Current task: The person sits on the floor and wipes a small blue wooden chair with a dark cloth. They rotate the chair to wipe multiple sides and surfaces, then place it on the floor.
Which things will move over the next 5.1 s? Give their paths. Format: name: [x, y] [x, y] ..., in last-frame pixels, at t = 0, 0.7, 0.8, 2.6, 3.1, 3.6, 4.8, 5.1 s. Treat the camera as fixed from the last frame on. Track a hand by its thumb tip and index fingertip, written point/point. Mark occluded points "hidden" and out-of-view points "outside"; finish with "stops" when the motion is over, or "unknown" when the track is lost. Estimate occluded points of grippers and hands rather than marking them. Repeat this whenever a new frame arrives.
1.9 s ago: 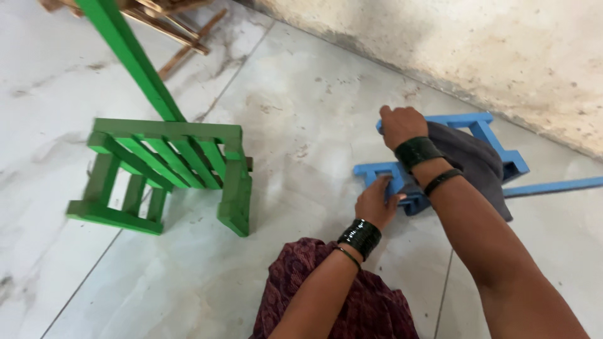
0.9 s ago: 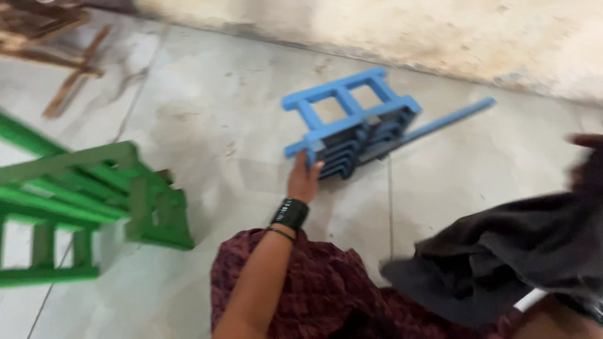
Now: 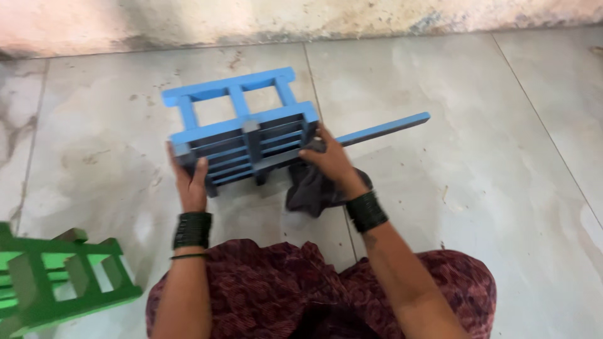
small blue wooden cart-like chair: [247, 137] [235, 134] [234, 134] [302, 176] [302, 177] [301, 173] stops
dark grey cloth: [318, 188] [366, 163] [372, 159] [417, 251] outside outside [391, 143] [394, 126]
left hand: [204, 160]/[170, 144] [196, 164]/[167, 149] [196, 163]/[168, 150] [294, 182]/[268, 154] [301, 186]/[267, 151] [293, 191]/[269, 151] stops
right hand: [302, 151]/[319, 120] [406, 113]/[437, 107] [419, 110]/[435, 116] [499, 205]/[557, 140] [423, 338]/[440, 285] [468, 315]/[455, 275] [387, 134]/[368, 130] [398, 92]/[382, 69]

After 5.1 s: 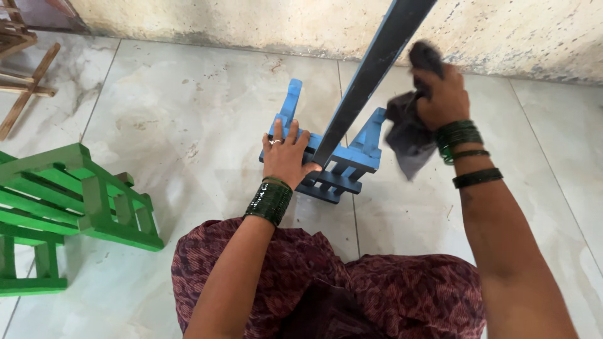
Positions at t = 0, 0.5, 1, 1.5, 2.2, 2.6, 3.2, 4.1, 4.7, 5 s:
small blue wooden cart-like chair: [328, 155] [329, 150] [328, 151] [328, 154] [324, 152] [324, 151] [312, 158] [340, 102] [332, 102] [329, 104]
dark grey cloth: [415, 122] [386, 134] [494, 196] [455, 250] [402, 325] hidden hidden hidden hidden hidden
left hand: [320, 170]/[307, 134] [321, 168]/[307, 132] [321, 168]/[307, 130] [307, 164]/[293, 130] [288, 157]/[284, 130] [281, 146]/[265, 124] [253, 138]/[250, 134] [294, 163]/[290, 149] [308, 186]/[311, 174] [310, 190]/[313, 178]
right hand: [421, 99]/[410, 78] [383, 97]/[383, 89] [505, 159]/[500, 141] [368, 317]/[362, 287] [404, 143]/[411, 128] [379, 118]/[372, 109] [366, 127]/[363, 129] [328, 99]/[343, 93] [285, 114]/[297, 106] [311, 142]/[320, 114]

